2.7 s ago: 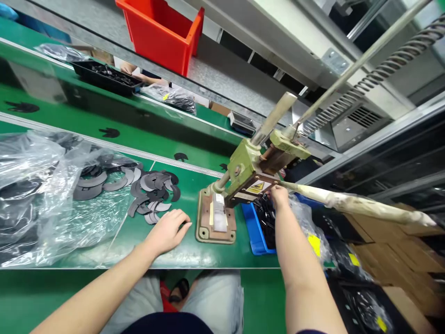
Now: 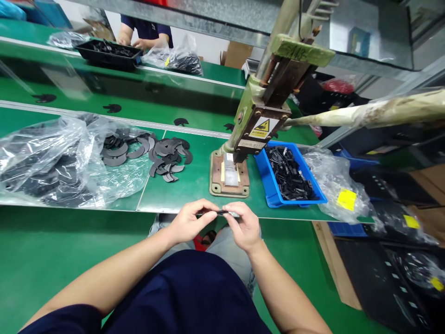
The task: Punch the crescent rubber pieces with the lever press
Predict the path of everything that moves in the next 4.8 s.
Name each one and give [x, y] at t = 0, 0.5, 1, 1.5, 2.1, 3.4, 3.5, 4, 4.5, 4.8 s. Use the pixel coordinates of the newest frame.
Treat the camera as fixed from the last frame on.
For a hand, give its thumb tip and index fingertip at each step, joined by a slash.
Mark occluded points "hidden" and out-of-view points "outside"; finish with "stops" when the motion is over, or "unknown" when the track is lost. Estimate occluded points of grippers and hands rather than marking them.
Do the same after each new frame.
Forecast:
tape-wrapped press lever: [369, 114] [369, 114] [394, 109] [296, 167] [297, 166] [296, 168] [297, 167] stops
thin black plastic clip: [220, 212] [220, 181] [231, 167] [230, 163] [232, 167] stops
black crescent rubber piece: hidden hidden hidden hidden [191, 157] [228, 166] [229, 165] [230, 164] [232, 169] [232, 169]
left hand: [216, 213]/[217, 212] [224, 185]/[221, 180] [229, 168]/[232, 169] [226, 166]/[230, 167] [188, 159]/[196, 156] [234, 164]/[227, 167] [235, 165]/[228, 166] [234, 164]/[230, 165] [176, 147]/[169, 141] [176, 152]/[168, 141]
right hand: [227, 217]/[225, 208] [268, 192]/[274, 178] [402, 94]/[391, 117] [302, 197]/[294, 204] [303, 195]/[296, 202] [303, 198]/[295, 204] [303, 198]/[294, 204] [305, 198]/[296, 203] [302, 195]/[296, 202] [302, 195]/[297, 203]

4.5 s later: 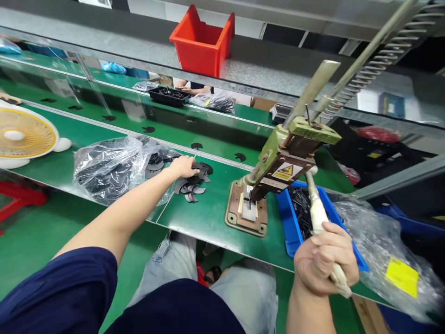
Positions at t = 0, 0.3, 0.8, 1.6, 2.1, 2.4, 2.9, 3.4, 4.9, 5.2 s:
tape-wrapped press lever: [319, 217] [318, 215] [319, 216] [319, 218] [319, 218] [319, 217] [319, 218] [319, 217] [420, 189] [420, 189]
thin black plastic clip: [250, 201] [250, 201] [250, 201] [250, 201] [250, 201] [250, 201] [250, 201] [250, 201] [244, 232] [241, 232]
black crescent rubber piece: [249, 202] [249, 202] [249, 202] [249, 202] [249, 202] [249, 202] [249, 202] [249, 202] [240, 230] [239, 232]
black crescent rubber piece: hidden hidden [212, 174] [230, 179] [240, 198] [241, 196] [242, 195] [240, 200] [235, 227] [235, 229]
left hand: [201, 172]/[196, 165] [199, 176]/[195, 166] [213, 179]/[211, 170] [230, 179]/[226, 184] [244, 198]/[240, 196] [246, 196]/[238, 196] [248, 196]/[238, 196] [248, 199]/[240, 198] [242, 226]/[234, 221] [243, 232]/[229, 236]
right hand: [325, 252]/[318, 259] [324, 251]/[319, 259] [324, 252]/[318, 259] [325, 253]/[319, 259] [324, 252]/[318, 259] [325, 254]/[317, 259] [327, 254]/[317, 259] [327, 254]/[318, 261] [243, 238]/[240, 232] [240, 239]/[240, 236]

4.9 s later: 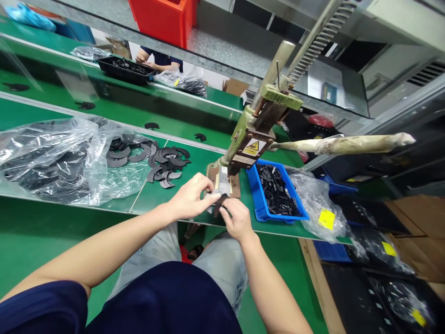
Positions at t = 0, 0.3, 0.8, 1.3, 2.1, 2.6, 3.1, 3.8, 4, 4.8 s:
thin black plastic clip: [222, 205] [219, 205] [224, 207] [234, 208] [263, 188] hidden hidden hidden hidden hidden
black crescent rubber piece: [218, 203] [217, 205] [224, 203] [233, 213] [260, 188] hidden hidden hidden hidden hidden
black crescent rubber piece: [213, 200] [214, 203] [218, 212] [229, 212] [254, 186] hidden hidden hidden hidden hidden
thin black plastic clip: hidden hidden hidden hidden hidden hidden hidden [290, 189] [289, 197] [227, 207]
left hand: [219, 198]/[212, 195] [220, 204]/[209, 209] [223, 205]/[214, 203] [219, 212]/[232, 209] [195, 183]/[195, 185] [198, 187]/[195, 187] [198, 187]/[194, 186] [197, 186]/[193, 186] [205, 192]/[203, 189] [217, 217]/[221, 213]
right hand: [221, 209]/[218, 205] [219, 210]/[218, 208] [226, 216]/[222, 212] [237, 207]/[234, 208] [268, 185]/[267, 187] unknown

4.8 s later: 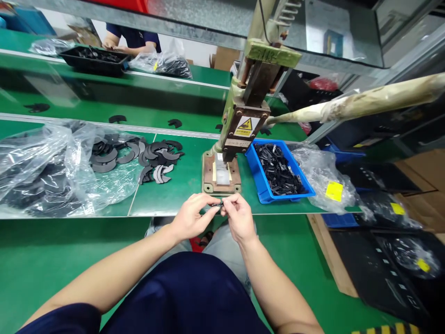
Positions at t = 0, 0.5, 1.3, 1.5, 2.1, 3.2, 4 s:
tape-wrapped press lever: [351, 105] [351, 105] [351, 105] [356, 105] [287, 160] [280, 160] [282, 164]
thin black plastic clip: [218, 203] [220, 206] [215, 171] [220, 168] stops
black crescent rubber piece: hidden hidden hidden hidden hidden [152, 153] [218, 169]
left hand: [216, 209]/[220, 204] [216, 211]/[220, 207] [215, 172]/[212, 172] [219, 168]/[220, 169] [220, 167]/[222, 169] [159, 149]/[149, 150] [224, 164]/[217, 164]
right hand: [224, 200]/[225, 203] [228, 200]/[224, 204] [285, 165]/[293, 155] [349, 116]/[371, 61] [288, 181]/[286, 190] [283, 194]/[276, 196] [287, 194]/[278, 197]

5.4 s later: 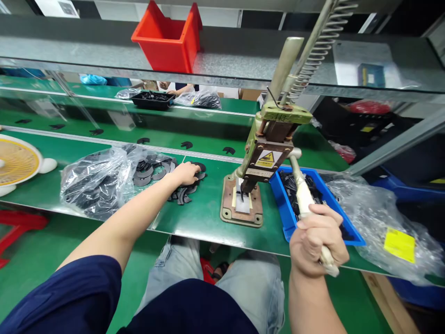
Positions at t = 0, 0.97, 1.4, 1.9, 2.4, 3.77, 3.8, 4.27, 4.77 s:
tape-wrapped press lever: [305, 199] [304, 200] [302, 199] [303, 199] [304, 198] [386, 152] stops
thin black plastic clip: [243, 193] [243, 193] [243, 193] [243, 193] [243, 193] [248, 221] [248, 221] [238, 219] [242, 224]
black crescent rubber piece: [242, 194] [242, 194] [242, 194] [242, 194] [242, 194] [240, 220] [240, 220] [234, 214] [240, 221]
black crescent rubber piece: [200, 170] [219, 189] [229, 190] [233, 189] [233, 189] [224, 219] [225, 219] [225, 218] [230, 226]
left hand: [197, 179]/[200, 172] [219, 194]/[219, 192] [233, 188]/[227, 191] [241, 190]/[231, 190] [239, 191]/[230, 190] [235, 216]/[223, 217] [234, 216]/[223, 217] [230, 218]/[219, 220] [235, 225]/[231, 219]
right hand: [311, 230]/[303, 239] [313, 236]/[304, 241] [314, 235]/[304, 241] [314, 236]/[303, 241] [315, 237]/[303, 240] [233, 220]/[233, 220] [233, 220]/[233, 220] [233, 226]/[232, 224] [242, 233]/[238, 226]

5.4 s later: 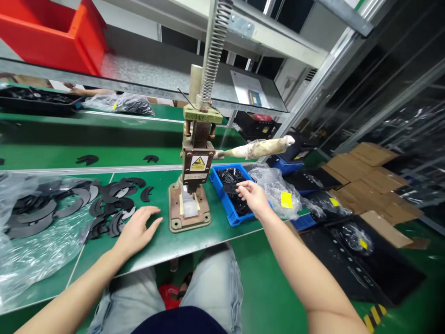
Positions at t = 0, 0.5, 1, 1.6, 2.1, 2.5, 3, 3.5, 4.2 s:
tape-wrapped press lever: [256, 149] [256, 149] [256, 149] [256, 149] [256, 149] [256, 149] [256, 149] [256, 149] [233, 182]
thin black plastic clip: hidden hidden hidden hidden [246, 185] [187, 225] [179, 244] [174, 203] [186, 196]
left hand: [161, 219]/[160, 212] [163, 221]/[162, 217] [163, 221]/[162, 218] [161, 220]/[160, 220] [160, 219]/[159, 220] [175, 238]/[176, 223] [174, 249]/[178, 241] [170, 206]/[172, 205] [181, 200]/[185, 199]

